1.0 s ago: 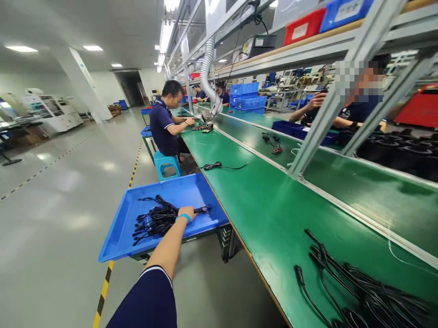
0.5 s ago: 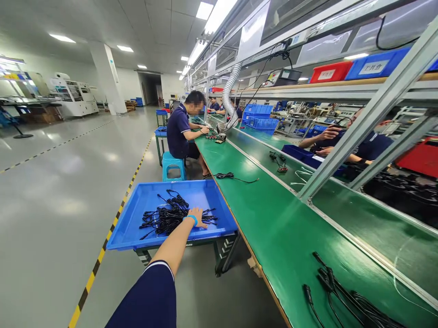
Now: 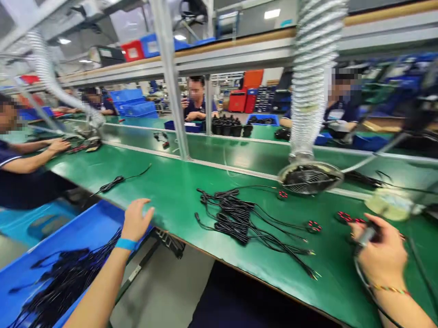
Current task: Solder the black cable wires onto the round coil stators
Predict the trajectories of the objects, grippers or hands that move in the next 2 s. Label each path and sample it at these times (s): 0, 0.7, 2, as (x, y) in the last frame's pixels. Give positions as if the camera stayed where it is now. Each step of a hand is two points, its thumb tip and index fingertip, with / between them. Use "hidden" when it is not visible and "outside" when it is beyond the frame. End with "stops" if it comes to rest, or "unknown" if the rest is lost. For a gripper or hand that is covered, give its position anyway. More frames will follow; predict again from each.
soldering iron: (366, 237) (357, 240) (324, 235)
left hand: (152, 208)/(151, 202) (229, 234)/(235, 221) (304, 231)/(301, 226)
right hand: (351, 219)/(359, 218) (348, 234)/(346, 218) (323, 233)/(314, 216)

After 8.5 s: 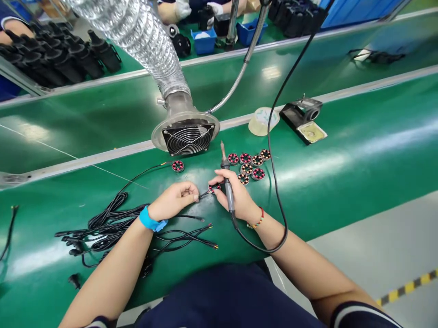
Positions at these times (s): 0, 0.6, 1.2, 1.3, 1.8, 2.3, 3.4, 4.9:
soldering iron: (228, 187) (227, 191) (225, 191) (224, 191) (223, 197) (222, 194) (251, 213) (239, 204)
bundled black cable: (120, 226) (119, 227) (118, 226) (118, 227) (117, 225) (120, 224) (134, 213) (133, 214)
left hand: (200, 196)/(197, 199) (200, 196)/(199, 196) (203, 193)/(201, 198) (203, 194)/(201, 199) (209, 202)/(202, 208) (201, 194)/(200, 197) (200, 187)/(202, 191) (201, 186)/(202, 189)
right hand: (216, 190)/(214, 174) (209, 191)/(215, 174) (205, 194)/(214, 175) (205, 196)/(212, 176) (206, 203)/(209, 191) (211, 194)/(209, 181) (226, 201)/(230, 198) (221, 190)/(214, 178)

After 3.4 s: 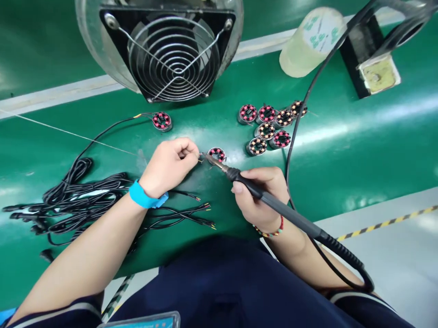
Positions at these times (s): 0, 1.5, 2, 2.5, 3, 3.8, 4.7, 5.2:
soldering iron: (274, 203) (257, 188) (229, 160) (224, 159) (226, 160) (221, 157) (288, 179) (284, 180)
bundled black cable: (92, 193) (90, 196) (86, 202) (83, 203) (85, 202) (87, 199) (93, 196) (96, 195)
left hand: (195, 155)/(197, 160) (196, 153)/(198, 158) (192, 155)/(193, 151) (195, 158)/(195, 159) (199, 161)/(198, 162) (191, 158)/(194, 161) stops
right hand: (234, 180)/(241, 176) (227, 164)/(219, 144) (214, 160)/(208, 138) (208, 162)/(205, 138) (208, 161)/(205, 137) (207, 155)/(199, 136) (246, 162)/(235, 165) (243, 164)/(232, 164)

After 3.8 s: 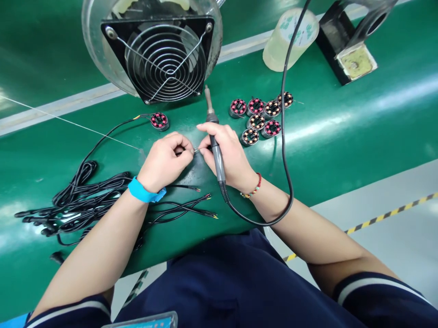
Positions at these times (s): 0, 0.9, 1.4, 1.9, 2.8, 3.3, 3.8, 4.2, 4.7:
soldering iron: (216, 148) (274, 154) (271, 155) (264, 153) (214, 151) (214, 151) (219, 152) (210, 158) (226, 144)
bundled black cable: (94, 192) (100, 189) (102, 187) (102, 187) (97, 191) (96, 193) (94, 194) (97, 191) (102, 189)
right hand: (203, 147)/(193, 129) (235, 143)/(227, 149) (233, 144)/(225, 150) (228, 141)/(222, 133) (205, 144)/(193, 128) (202, 149)/(192, 131) (204, 151)/(194, 129) (201, 154)/(189, 141) (212, 140)/(202, 123)

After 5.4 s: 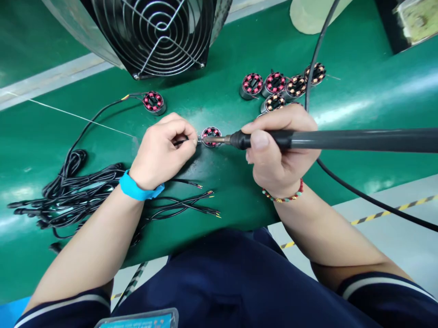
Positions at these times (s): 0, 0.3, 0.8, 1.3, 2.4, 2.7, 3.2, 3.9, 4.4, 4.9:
soldering iron: (308, 140) (304, 141) (305, 140) (304, 142) (222, 138) (223, 139) (216, 143) (209, 148) (211, 144) (242, 139)
round pink coil stator: (211, 138) (211, 138) (211, 138) (211, 138) (205, 138) (213, 143) (208, 142) (205, 153) (176, 135) (148, 118)
left hand: (193, 140)/(194, 147) (192, 141)/(194, 147) (193, 141)/(194, 146) (193, 141)/(195, 145) (189, 141)/(194, 141) (195, 143)/(199, 133) (187, 139)/(184, 146) (189, 145)/(186, 152) (191, 150)/(187, 159) (164, 119)/(150, 101)
right hand: (256, 130)/(238, 137) (253, 132)/(237, 138) (254, 131)/(239, 138) (251, 126)/(241, 119) (211, 136)/(196, 118) (212, 140)/(199, 115) (206, 147)/(192, 116) (203, 148)/(183, 122) (200, 145)/(185, 120) (222, 135)/(218, 104)

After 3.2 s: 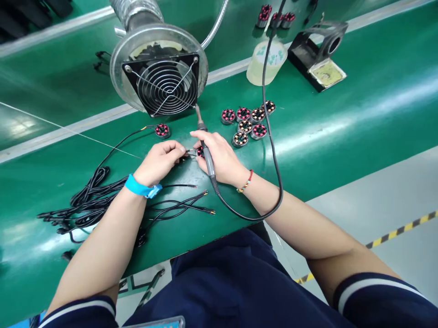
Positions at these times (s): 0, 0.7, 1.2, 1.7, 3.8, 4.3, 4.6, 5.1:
soldering iron: (207, 153) (202, 157) (203, 153) (223, 147) hidden hidden hidden (230, 148)
round pink coil stator: (200, 151) (197, 156) (179, 147) (161, 138) (96, 28) (62, 33) stops
round pink coil stator: (162, 131) (162, 131) (162, 131) (162, 131) outside outside stops
bundled black cable: (103, 196) (82, 253) (59, 231) (14, 229) outside outside stops
bundled black cable: (94, 183) (94, 183) (94, 183) (94, 183) outside outside stops
bundled black cable: (103, 62) (103, 62) (103, 62) (103, 62) (103, 62) (103, 62) outside outside
left hand: (186, 150)/(184, 156) (188, 154)/(186, 160) (189, 158)/(186, 166) (170, 140)/(161, 130) (63, 61)/(53, 50) (83, 95)/(75, 90) (49, 111)/(46, 109) (107, 168)/(119, 170)
right hand: (200, 156)/(189, 135) (198, 157)/(183, 139) (195, 155)/(184, 138) (209, 146)/(204, 127) unknown

